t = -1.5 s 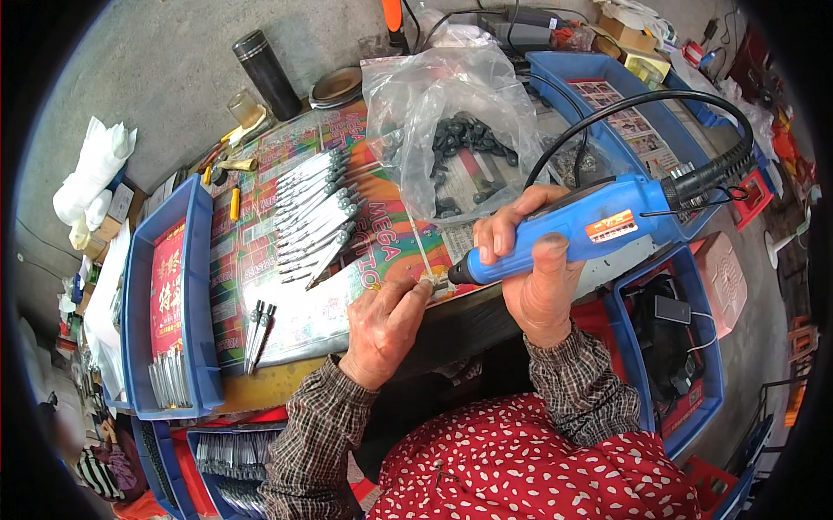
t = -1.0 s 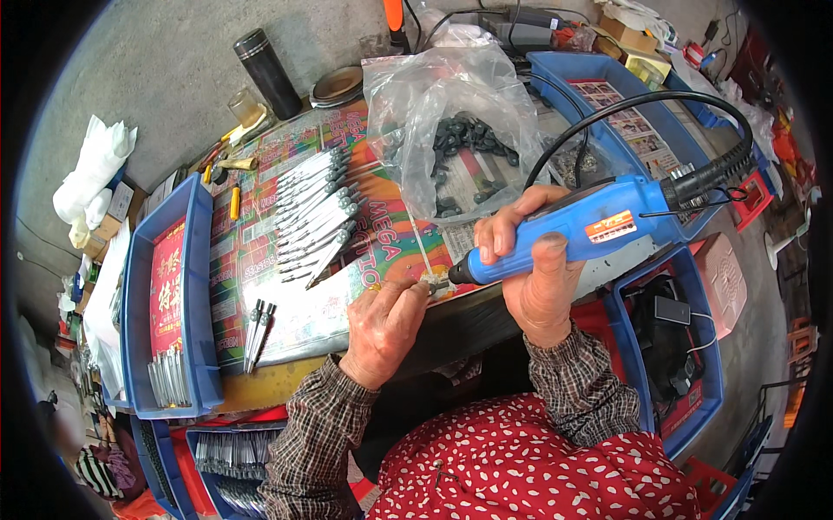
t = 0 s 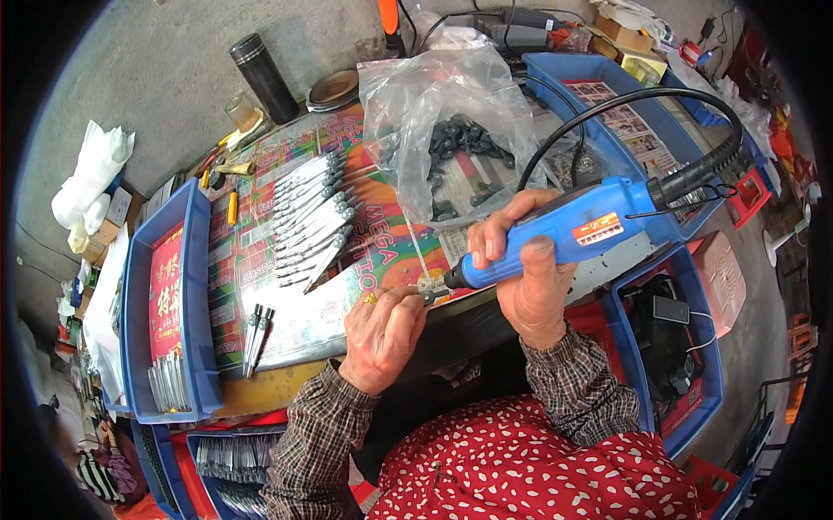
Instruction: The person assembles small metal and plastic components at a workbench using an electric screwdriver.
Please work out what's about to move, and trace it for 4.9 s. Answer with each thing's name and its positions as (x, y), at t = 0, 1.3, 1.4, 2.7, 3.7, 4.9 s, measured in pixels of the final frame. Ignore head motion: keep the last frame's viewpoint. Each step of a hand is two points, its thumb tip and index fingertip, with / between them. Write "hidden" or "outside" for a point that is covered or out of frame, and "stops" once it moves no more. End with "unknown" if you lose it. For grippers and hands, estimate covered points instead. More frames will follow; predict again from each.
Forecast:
blue electric screwdriver: (569, 229) (561, 246) (561, 246) (567, 240) (578, 256) (520, 375)
metal compass with dark plastic head: (424, 298) (422, 311) (422, 311) (422, 309) (421, 311) (405, 389)
left hand: (418, 305)/(417, 298) (411, 321)/(413, 304) (411, 321)/(413, 300) (414, 322)/(417, 307) (408, 321)/(411, 307) (409, 391)/(412, 382)
right hand: (542, 244)/(515, 207) (612, 268)/(523, 214) (611, 269)/(522, 214) (602, 251)/(531, 209) (580, 273)/(538, 219) (547, 450)/(471, 339)

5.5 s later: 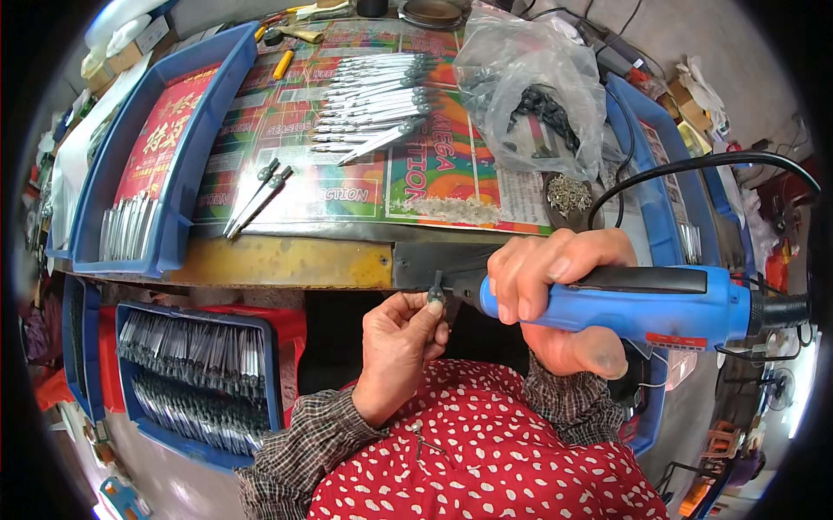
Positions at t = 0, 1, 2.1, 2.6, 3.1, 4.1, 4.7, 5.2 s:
blue electric screwdriver: (618, 303) (593, 307) (585, 296) (579, 277) (619, 290) (636, 250) (644, 240) (628, 213)
metal compass with dark plastic head: (435, 303) (434, 299) (437, 297) (434, 296) (424, 314) (261, 210) (272, 202) (272, 202)
metal compass with dark plastic head: (377, 143) (377, 143) (377, 143) (377, 143) (377, 143) (377, 143) (398, 132) (387, 134)
left hand: (437, 303)/(441, 306) (439, 301)/(441, 306) (444, 300)/(446, 304) (445, 298)/(446, 304) (430, 314)/(431, 303) (326, 172)/(331, 155) (395, 145)/(390, 129) (387, 137)/(383, 119)
right hand: (625, 395)/(566, 268) (581, 391)/(530, 273) (587, 404)/(517, 257) (575, 395)/(498, 245) (619, 381)/(559, 260) (588, 283)/(572, 220) (607, 265)/(591, 210) (601, 214)/(591, 184)

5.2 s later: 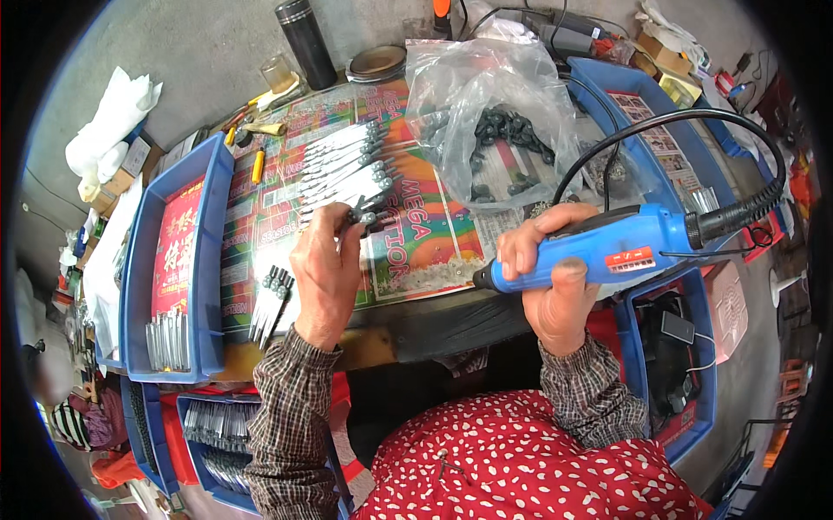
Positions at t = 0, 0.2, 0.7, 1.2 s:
metal compass with dark plastic head: (354, 224) (353, 240) (399, 294) (433, 304)
left hand: (356, 225)/(345, 212) (363, 249)/(353, 230) (399, 301)/(400, 277) (431, 321)/(434, 309)
right hand: (554, 268)/(548, 225) (539, 259)/(536, 216) (567, 256)/(547, 209) (649, 270)/(567, 214)

